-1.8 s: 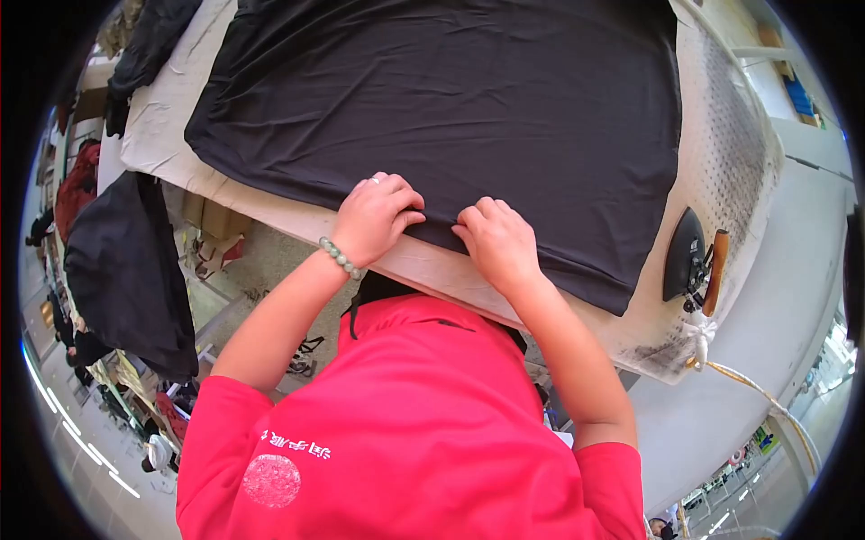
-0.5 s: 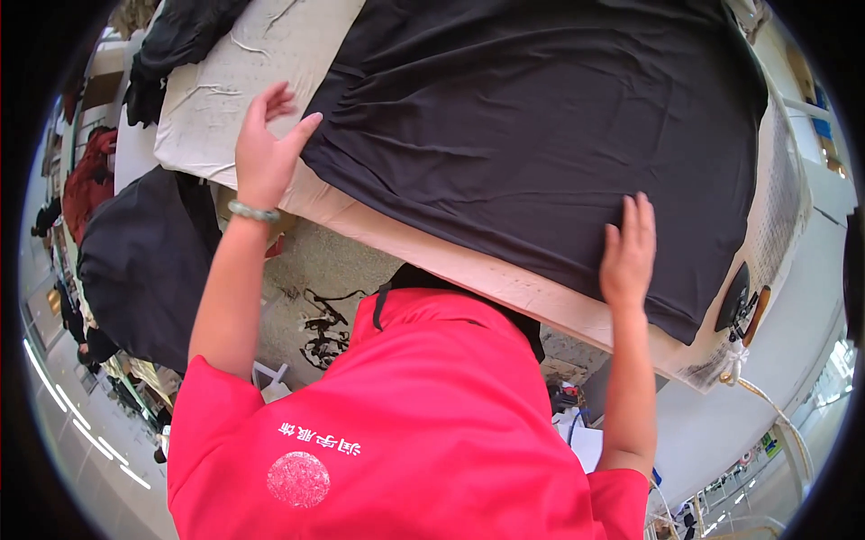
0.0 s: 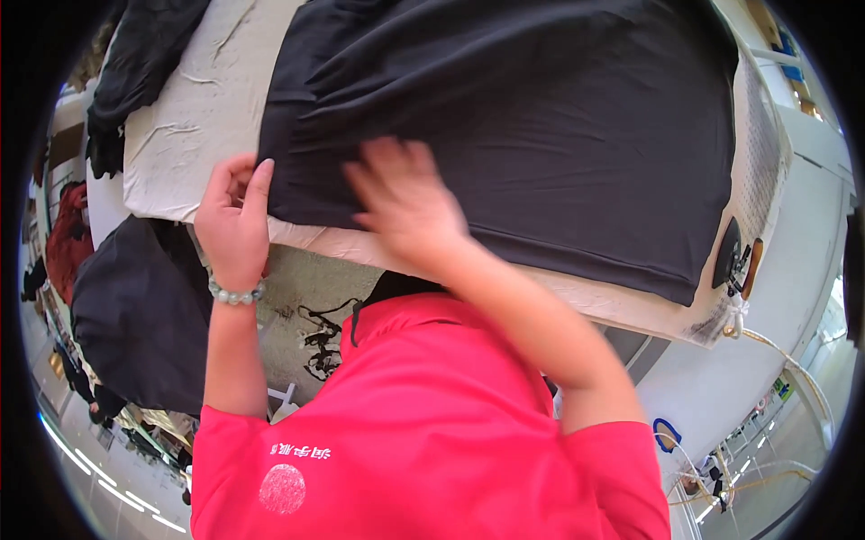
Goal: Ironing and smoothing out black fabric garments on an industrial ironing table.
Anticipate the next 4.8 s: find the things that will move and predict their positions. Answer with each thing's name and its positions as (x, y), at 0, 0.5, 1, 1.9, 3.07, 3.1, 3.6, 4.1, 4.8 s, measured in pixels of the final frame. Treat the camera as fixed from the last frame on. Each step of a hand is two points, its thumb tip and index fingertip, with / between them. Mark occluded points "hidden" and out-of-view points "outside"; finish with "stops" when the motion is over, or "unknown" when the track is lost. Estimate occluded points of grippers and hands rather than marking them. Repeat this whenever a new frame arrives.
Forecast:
black fabric garment: (507, 128) (521, 135) (521, 135) (568, 154) (632, 208) stops
steam iron with wooden handle: (735, 259) (735, 259) (735, 259) (735, 259) (733, 261) (730, 258) (729, 245) (696, 289) (691, 288)
left hand: (261, 168)/(257, 161) (457, 286)/(457, 279) (521, 244)/(544, 236) (660, 281)/(682, 261) (673, 321)/(695, 284) (674, 321)/(695, 285) (668, 327)/(691, 297) (647, 308)/(662, 292) (620, 299)/(627, 289)
right hand: (362, 220)/(355, 169) (545, 295)/(547, 275) (623, 303)/(626, 293) (683, 297)/(677, 284) (739, 266)/(752, 256) (737, 264)/(749, 255) (731, 251)/(740, 235) (704, 300)/(705, 288) (697, 292)/(701, 280)

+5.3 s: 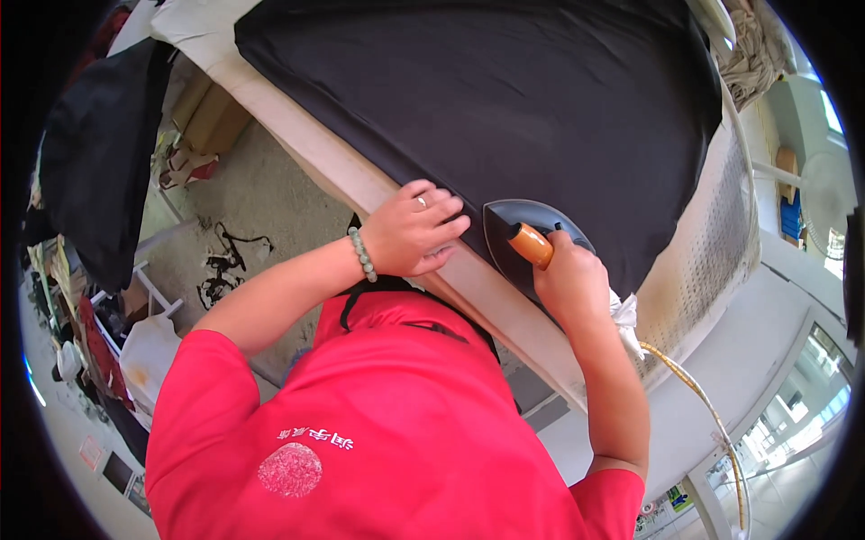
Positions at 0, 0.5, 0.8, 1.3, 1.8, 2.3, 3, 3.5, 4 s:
black fabric garment: (514, 115) (514, 115) (509, 115) (498, 118) (511, 106) (486, 101) (452, 136) (493, 101) (508, 92)
steam iron with wooden handle: (535, 246) (414, 141) (512, 194) (456, 179) (346, 95) (342, 93) (631, 337) (643, 349) (643, 349)
left hand: (452, 243)/(458, 226) (305, 95)/(308, 71) (266, 34)/(270, 11) (255, 6)/(250, 13) (251, 5)/(244, 9) outside/(236, 5) (282, 72)/(270, 72) (277, 48)/(269, 63) (232, 71)/(230, 77)
right hand: (543, 260)/(551, 247) (412, 162)/(434, 135) (512, 202)/(546, 177) (462, 209)/(474, 175) (347, 119)/(373, 86) (344, 117)/(361, 107) (648, 340)/(665, 342) (591, 322)/(592, 328) (559, 358)/(552, 359)

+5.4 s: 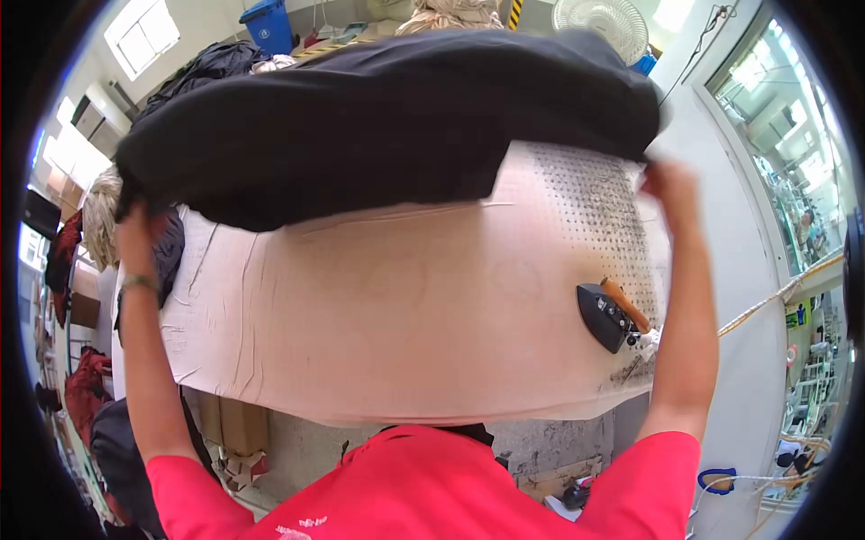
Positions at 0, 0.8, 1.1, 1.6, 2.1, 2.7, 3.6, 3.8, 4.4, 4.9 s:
black fabric garment: (385, 124) (395, 247) (392, 274) (410, 285) (428, 296) (418, 299) (417, 269) (427, 253) (443, 262) (434, 251)
steam iron with wooden handle: (610, 315) (610, 315) (610, 315) (610, 315) (610, 315) (583, 329) (545, 362) (548, 359) (528, 274) (511, 225)
left hand: (146, 205)/(144, 209) (246, 337)/(252, 343) (241, 380)/(241, 385) (457, 395)/(461, 389) (510, 345)/(509, 310) (530, 422)/(541, 398) (522, 327)/(535, 308) (523, 328)/(530, 316) (505, 231)/(502, 207) (474, 162)/(471, 152)
right hand: (652, 154)/(647, 172) (567, 322)/(565, 337) (553, 371)/(553, 383) (544, 375)/(543, 389) (532, 389)/(540, 387) (594, 321)/(599, 304) (550, 369)/(553, 353) (553, 363)/(561, 356) (545, 273)/(547, 271) (528, 214)/(529, 216)

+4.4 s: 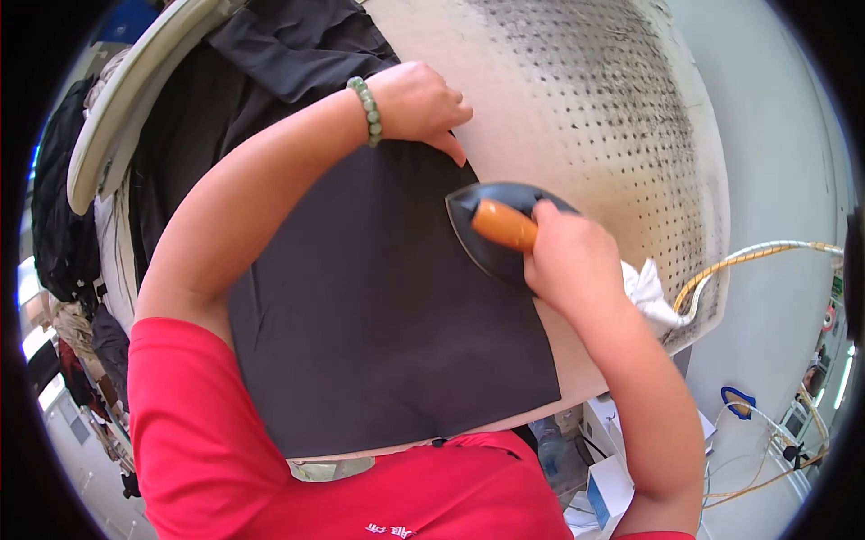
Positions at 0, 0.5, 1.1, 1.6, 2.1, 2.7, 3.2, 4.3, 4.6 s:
black fabric garment: (365, 256) (352, 242) (360, 229) (357, 232) (347, 241) (328, 237) (255, 354) (291, 326) (310, 319)
steam iron with wooden handle: (511, 234) (462, 147) (437, 82) (556, 147) (556, 147) (562, 134) (335, 196) (308, 415) (564, 303)
left hand: (456, 157)/(440, 114) (361, 51)/(351, 36) (358, 45)/(348, 40) (358, 60)/(360, 50) (396, 48)/(397, 46) (245, 417)/(220, 436) (198, 466)/(193, 449) (203, 455)/(203, 435) (201, 452)/(204, 433)
right hand: (542, 239)/(545, 233) (491, 131)/(494, 129) (450, 51)/(455, 48) (537, 320)/(563, 307) (548, 373)/(560, 387) (567, 113)/(587, 111) (311, 174)/(337, 167) (319, 421)/(330, 411) (566, 291)/(586, 293)

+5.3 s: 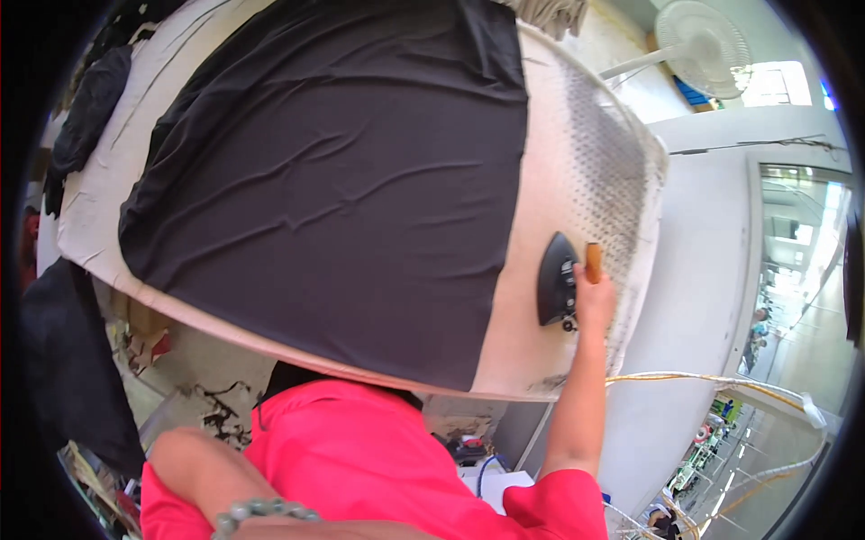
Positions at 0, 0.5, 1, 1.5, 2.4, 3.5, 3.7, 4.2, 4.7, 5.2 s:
black fabric garment: (345, 189) (280, 192) (267, 209) (226, 328) (309, 216) (317, 220) (321, 196) (287, 190) (278, 222) (282, 237)
left hand: outside (145, 330)/(291, 296) (172, 225)/(165, 225) (112, 329)/(115, 323) (150, 270)/(145, 256) (78, 202)/(71, 205) (99, 148)/(85, 167) (140, 189)/(141, 186) (110, 198)/(114, 198) (120, 257)/(109, 245)
right hand: (578, 267)/(591, 274) (480, 327)/(491, 332) (506, 319)/(509, 329) (488, 445)/(489, 455) (451, 227)/(457, 222) (552, 88)/(557, 91) (587, 58)/(594, 58) (486, 335)/(490, 351) (511, 348)/(510, 363) (487, 376)/(492, 388)

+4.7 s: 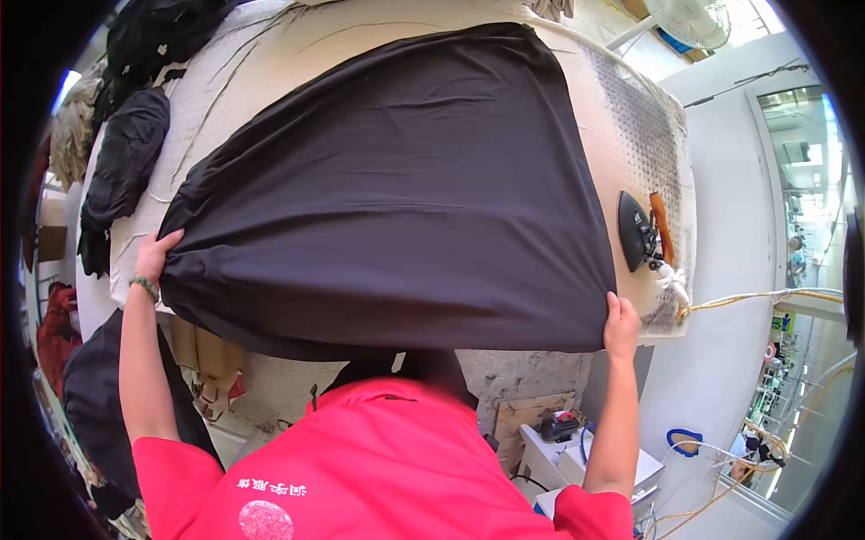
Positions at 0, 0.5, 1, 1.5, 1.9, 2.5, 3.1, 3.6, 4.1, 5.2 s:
black fabric garment: (412, 209) (407, 231) (428, 211) (443, 217) (443, 219) (406, 197) (413, 235) (423, 252) (427, 242) (427, 242)
steam iron with wooden handle: (643, 232) (643, 232) (643, 232) (643, 232) (643, 232) (631, 225) (567, 165) (581, 234) (595, 220) (582, 263)
left hand: (178, 231)/(180, 232) (197, 292)/(178, 283) (426, 254)/(435, 232) (534, 124)/(561, 114) (550, 108)/(556, 107) (570, 168)/(569, 129) (583, 331)/(578, 328) (573, 354)/(570, 358) (553, 276)/(565, 257) (440, 295)/(444, 270)
right hand: (612, 292)/(612, 308) (589, 329)/(594, 341) (583, 287)/(588, 294) (559, 291)/(570, 298) (566, 293)/(575, 305) (639, 235)/(654, 219) (574, 147)/(573, 143) (599, 232)/(597, 224) (581, 315)/(585, 309) (587, 267)/(595, 247)

